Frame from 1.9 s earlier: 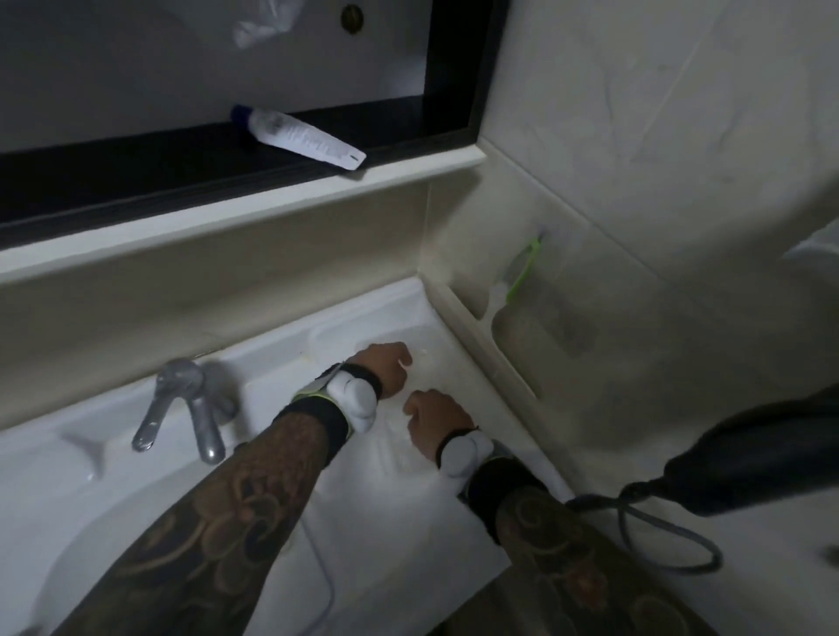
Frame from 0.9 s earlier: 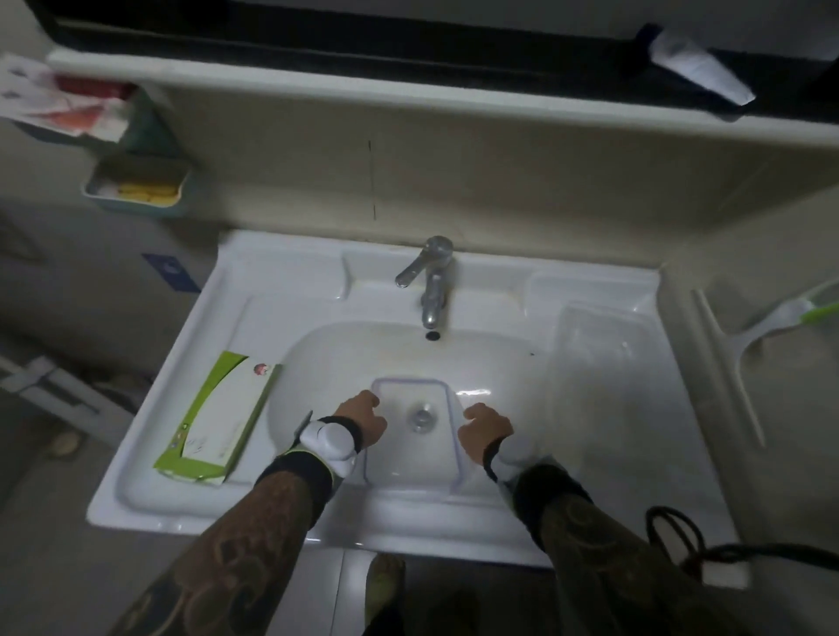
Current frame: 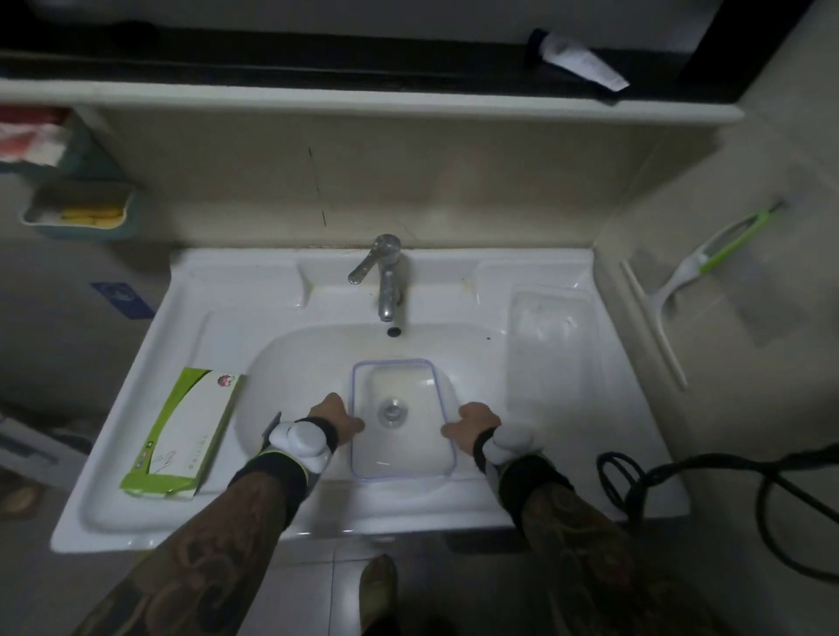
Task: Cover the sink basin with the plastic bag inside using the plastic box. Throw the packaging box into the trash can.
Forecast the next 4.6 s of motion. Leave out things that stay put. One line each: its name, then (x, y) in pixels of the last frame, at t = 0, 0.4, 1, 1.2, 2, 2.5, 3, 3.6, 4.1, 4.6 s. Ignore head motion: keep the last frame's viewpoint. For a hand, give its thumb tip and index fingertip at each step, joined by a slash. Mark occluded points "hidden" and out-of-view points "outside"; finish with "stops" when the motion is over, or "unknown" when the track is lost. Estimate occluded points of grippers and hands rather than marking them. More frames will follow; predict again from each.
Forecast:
clear lid with purple rim: (400, 420) (435, 397) (524, 340) (546, 343) (554, 343) stops
green and white packaging box: (185, 431) (185, 431) (185, 431) (185, 431) (185, 431) (185, 431) (185, 431) (185, 431) (188, 422) (185, 394)
left hand: (362, 423)/(335, 407) (395, 400)/(368, 382) (484, 338)/(459, 308) (507, 338)/(484, 309) (520, 339)/(498, 312) (517, 323)/(478, 304) (439, 361)/(399, 343) (232, 401)/(210, 384) (167, 419)/(156, 408) (149, 386)/(151, 380)
right hand: (439, 430)/(463, 414) (481, 411)/(505, 384) (578, 356)/(595, 339) (597, 361)/(614, 347) (602, 364)/(619, 353) (599, 356)/(624, 342) (518, 365)/(534, 344) (331, 412)/(346, 395) (208, 446)/(233, 432) (195, 406)/(210, 390)

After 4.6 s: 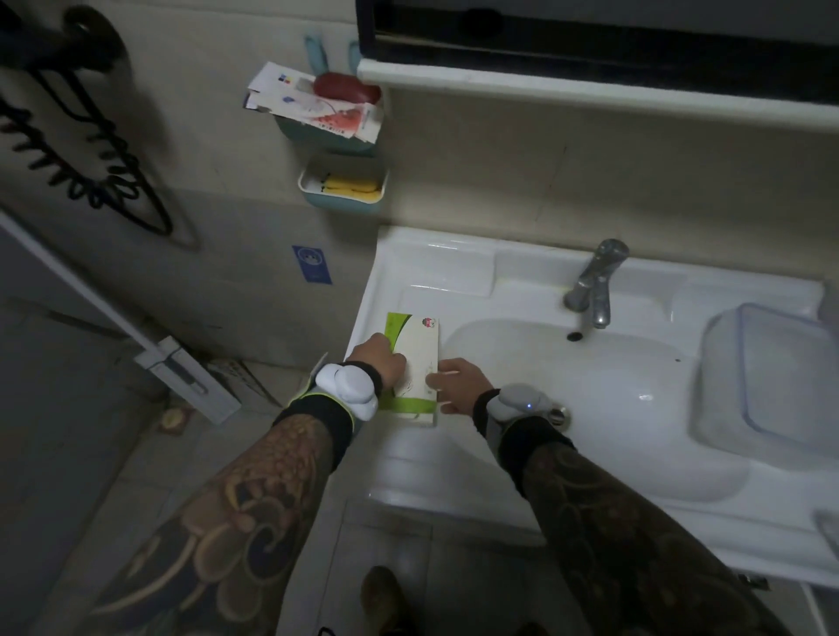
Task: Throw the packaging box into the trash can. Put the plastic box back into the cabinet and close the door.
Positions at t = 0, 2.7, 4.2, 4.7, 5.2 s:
clear lid with purple rim: (793, 380) (793, 380) (793, 380) (786, 382) (752, 379)
clear plastic box: (770, 391) (770, 391) (770, 391) (772, 392) (740, 388)
left hand: (395, 357)/(386, 350) (344, 337)/(344, 351) (789, 382)/(704, 372) (761, 412)/(736, 408) (734, 418)/(704, 405)
right hand: (428, 383)/(433, 370) (423, 355)/(424, 348) outside (817, 425)/outside (793, 425)/(819, 421)

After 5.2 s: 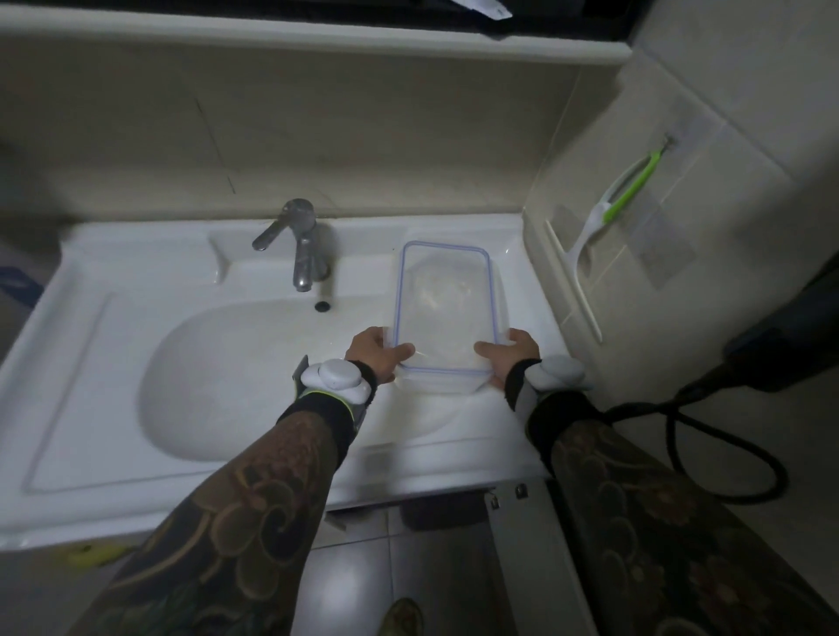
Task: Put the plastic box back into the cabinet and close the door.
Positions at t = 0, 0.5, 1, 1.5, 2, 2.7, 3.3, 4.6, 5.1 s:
clear lid with purple rim: (444, 307) (405, 361) (409, 484) outside outside (438, 593) (437, 508) (419, 451) (424, 457)
clear plastic box: (444, 319) (408, 371) (412, 488) outside outside (438, 596) (437, 511) (419, 457) (425, 467)
left hand: (414, 347)/(401, 342) (361, 418)/(346, 401) (353, 575)/(331, 529) outside outside outside/(388, 609) (413, 536)/(407, 525) (407, 469)/(392, 463) (410, 522)/(391, 520)
right hand: (473, 341)/(508, 332) (442, 408)/(483, 387) (449, 572)/(499, 519) outside outside outside/(496, 613) (459, 533)/(481, 514) (448, 464)/(455, 463) (455, 515)/(478, 511)

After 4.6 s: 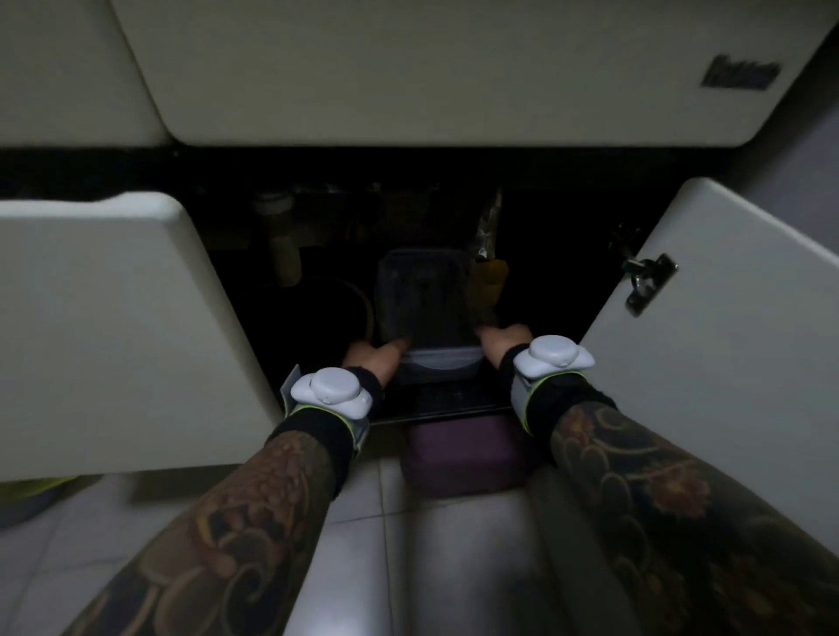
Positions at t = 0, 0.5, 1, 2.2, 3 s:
cream cabinet door: (728, 354) (728, 354) (728, 354) (541, 385) (481, 297)
left hand: (407, 333)/(382, 343) (413, 361)/(376, 387) (563, 368)/(513, 406) (271, 537)/(312, 551) (75, 278)/(236, 347)
right hand: (479, 324)/(490, 336) (509, 348)/(550, 367) (815, 282)/(764, 280) (486, 300)/(501, 334) (505, 195)/(447, 229)

